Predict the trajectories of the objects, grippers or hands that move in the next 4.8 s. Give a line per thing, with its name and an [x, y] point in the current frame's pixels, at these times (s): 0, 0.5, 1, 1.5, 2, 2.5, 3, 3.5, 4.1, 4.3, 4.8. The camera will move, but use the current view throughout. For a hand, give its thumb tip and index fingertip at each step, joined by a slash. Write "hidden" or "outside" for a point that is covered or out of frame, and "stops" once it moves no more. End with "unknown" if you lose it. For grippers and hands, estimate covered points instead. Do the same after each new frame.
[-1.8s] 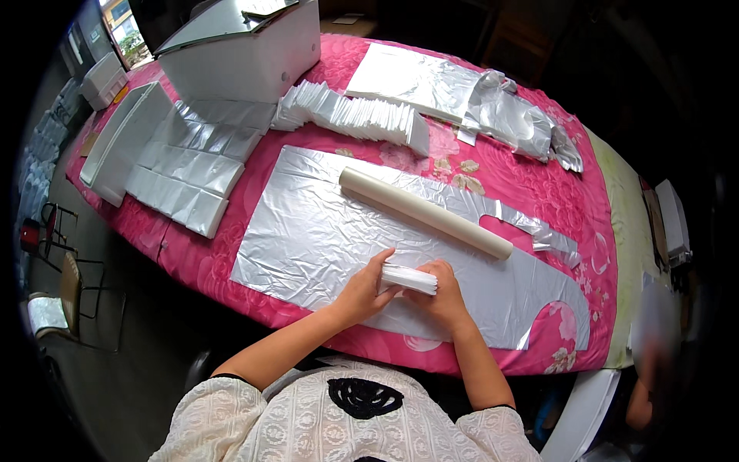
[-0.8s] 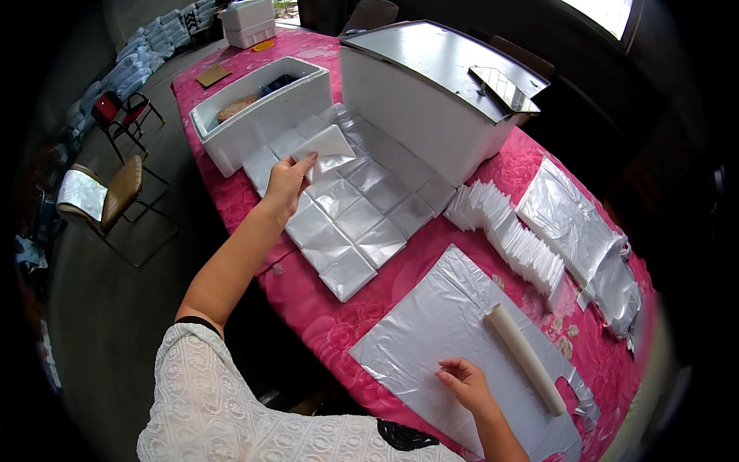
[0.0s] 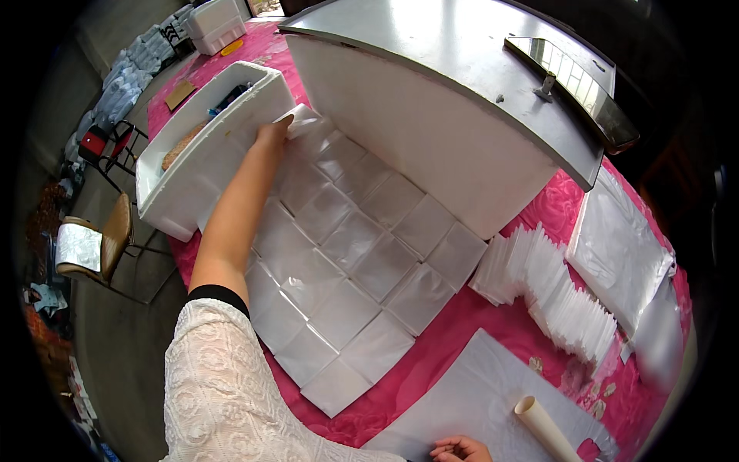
stack of folded white plastic aprons: hidden hidden hidden [595, 341] [589, 331] [591, 336] [534, 442] [495, 446] stops
left hand: [289, 113]/[284, 119] [280, 104]/[279, 112] [415, 265]/[425, 230] [535, 403]/[554, 379] [534, 405]/[550, 379] [523, 404]/[543, 379] [517, 460]/[543, 416] [485, 459]/[500, 421] [478, 453]/[510, 432] stops
right hand: [439, 455]/[436, 445] [437, 456]/[433, 445] [560, 406]/[579, 387] [592, 354]/[608, 312] [589, 347]/[606, 312] [589, 345]/[606, 324] [533, 446]/[557, 436] [489, 458]/[535, 424] [593, 358]/[614, 327] [589, 330]/[608, 295] [589, 334]/[599, 315]

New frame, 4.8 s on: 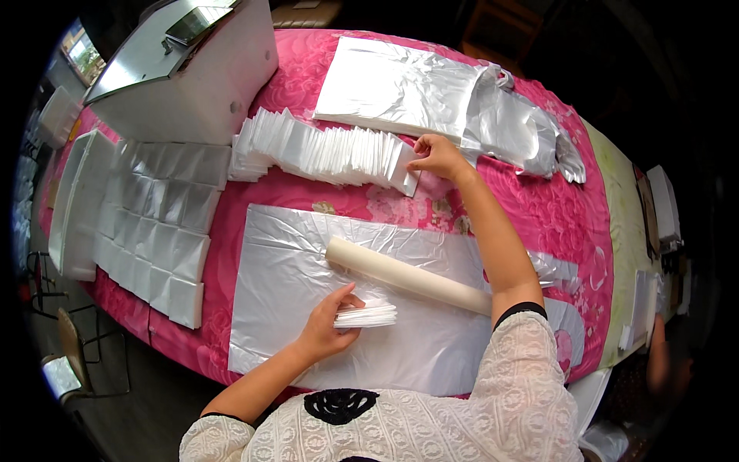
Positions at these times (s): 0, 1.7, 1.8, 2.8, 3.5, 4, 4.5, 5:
stack of folded white plastic aprons: [366, 315] [339, 327] [338, 329] [317, 300] [115, 173] [135, 160] [129, 160] [126, 152]
left hand: [355, 326]/[353, 284] [342, 349]/[308, 315] [343, 350]/[310, 317] [299, 320]/[298, 302] [114, 180]/[116, 184] [124, 161]/[127, 169] [120, 153]/[122, 163] [147, 156]/[137, 148]
right hand: [410, 167]/[414, 148] [352, 346]/[351, 302] [352, 347]/[351, 303] [327, 314]/[329, 295] [283, 328]/[278, 312] [290, 334]/[284, 321] stops

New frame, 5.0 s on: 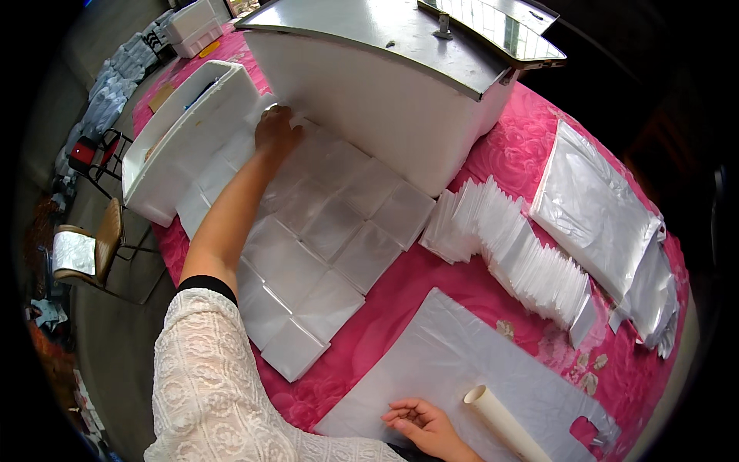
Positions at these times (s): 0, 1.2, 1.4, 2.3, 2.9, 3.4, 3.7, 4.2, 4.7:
cream plastic tube: [509, 429] [522, 424] [520, 446] outside outside stops
translucent white plastic apron: [456, 375] [456, 375] [456, 375] [506, 381] [494, 385] [487, 385] [479, 388] [470, 357] [461, 346]
left hand: [298, 129]/[289, 112] [420, 444]/[439, 435] outside/[477, 456] outside outside outside outside [460, 437]/[455, 433] [392, 366]/[393, 359]
right hand: [395, 423]/[391, 404] [517, 445]/[542, 427] [505, 461]/[526, 448] outside outside outside outside outside outside

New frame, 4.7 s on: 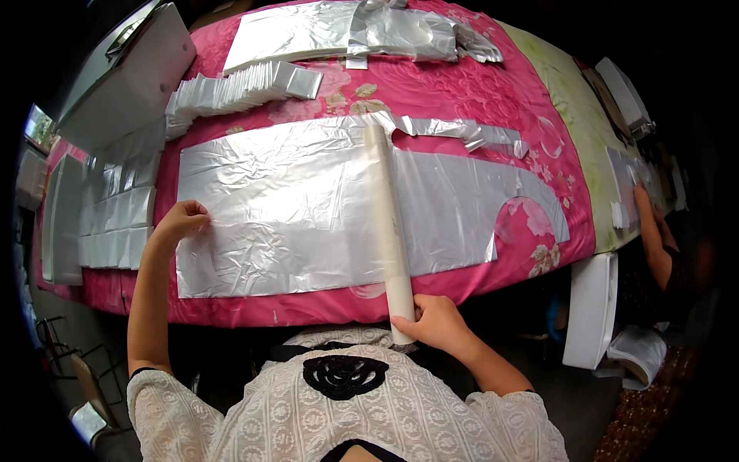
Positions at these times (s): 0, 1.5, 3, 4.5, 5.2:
cream plastic tube: [390, 231] [393, 230] [260, 233] [310, 195] [296, 273]
translucent white plastic apron: [329, 210] [334, 195] [264, 200] [319, 154] [316, 238]
left hand: [206, 219]/[205, 215] [378, 242]/[373, 203] [213, 292]/[200, 264] [281, 280]/[307, 270] [273, 335]/[293, 331]
right hand: [394, 320]/[409, 314] [532, 79]/[520, 72] [244, 296]/[227, 274] [272, 223]/[282, 198] [342, 158]/[347, 165]

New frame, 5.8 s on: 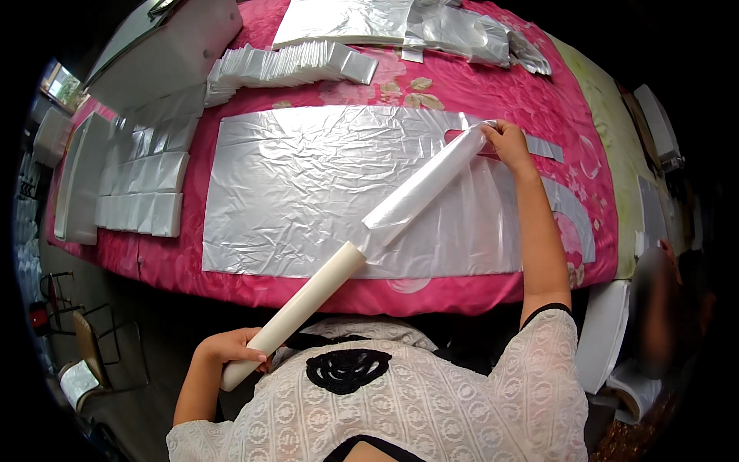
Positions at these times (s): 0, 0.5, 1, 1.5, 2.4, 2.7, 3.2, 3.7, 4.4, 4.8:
cream plastic tube: [296, 314] [358, 224] [361, 197] [376, 227] [375, 124] stops
translucent white plastic apron: [421, 188] [372, 206] [373, 222] [374, 205] [371, 217] [372, 217] [377, 197] [377, 194] [376, 191] [377, 237]
left hand: [268, 360]/[282, 346] [337, 247]/[345, 217] [375, 321]/[379, 265] [379, 323]/[389, 278] [347, 310]/[363, 290] [346, 290]/[369, 267] [355, 232]/[358, 204] [385, 261]/[372, 213] [361, 233]/[364, 227] [361, 277]/[374, 251]
right hand: [478, 127]/[477, 129] [395, 139]/[398, 141] [389, 173]/[390, 150] [413, 237]/[400, 211] [394, 269]/[370, 247] [389, 258]/[374, 240] [391, 223]/[391, 227] [388, 218]/[397, 206] [403, 217]/[381, 197] [394, 255]/[383, 245]

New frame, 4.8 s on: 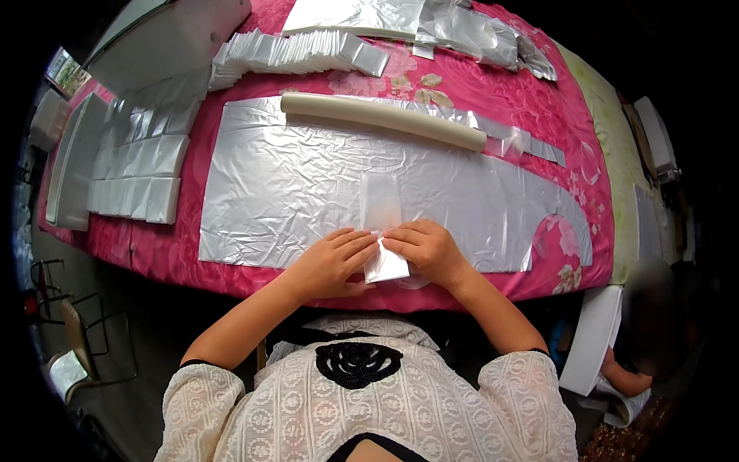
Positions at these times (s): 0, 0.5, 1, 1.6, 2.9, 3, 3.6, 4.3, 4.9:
cream plastic tube: [385, 118] [385, 118] [385, 118] [385, 118] [385, 118] [385, 118] [385, 118] [396, 222] [386, 219]
translucent white plastic apron: [382, 231] [381, 208] [379, 203] [387, 200] [350, 296] [350, 284] [441, 88] stops
left hand: [364, 272]/[379, 245] [362, 222]/[354, 186] [366, 219]/[356, 178] [409, 243]/[379, 179] [324, 315]/[325, 306] [325, 312]/[325, 302] [321, 306]/[320, 293] [372, 136]/[372, 124] [413, 114]/[406, 113]
right hand: [398, 250]/[388, 239] [399, 215]/[400, 219] [390, 202]/[402, 219] [390, 212]/[404, 219] [353, 284]/[351, 278] [357, 275]/[357, 269] [444, 84]/[460, 79] [425, 249]/[422, 213] [418, 246]/[415, 211]

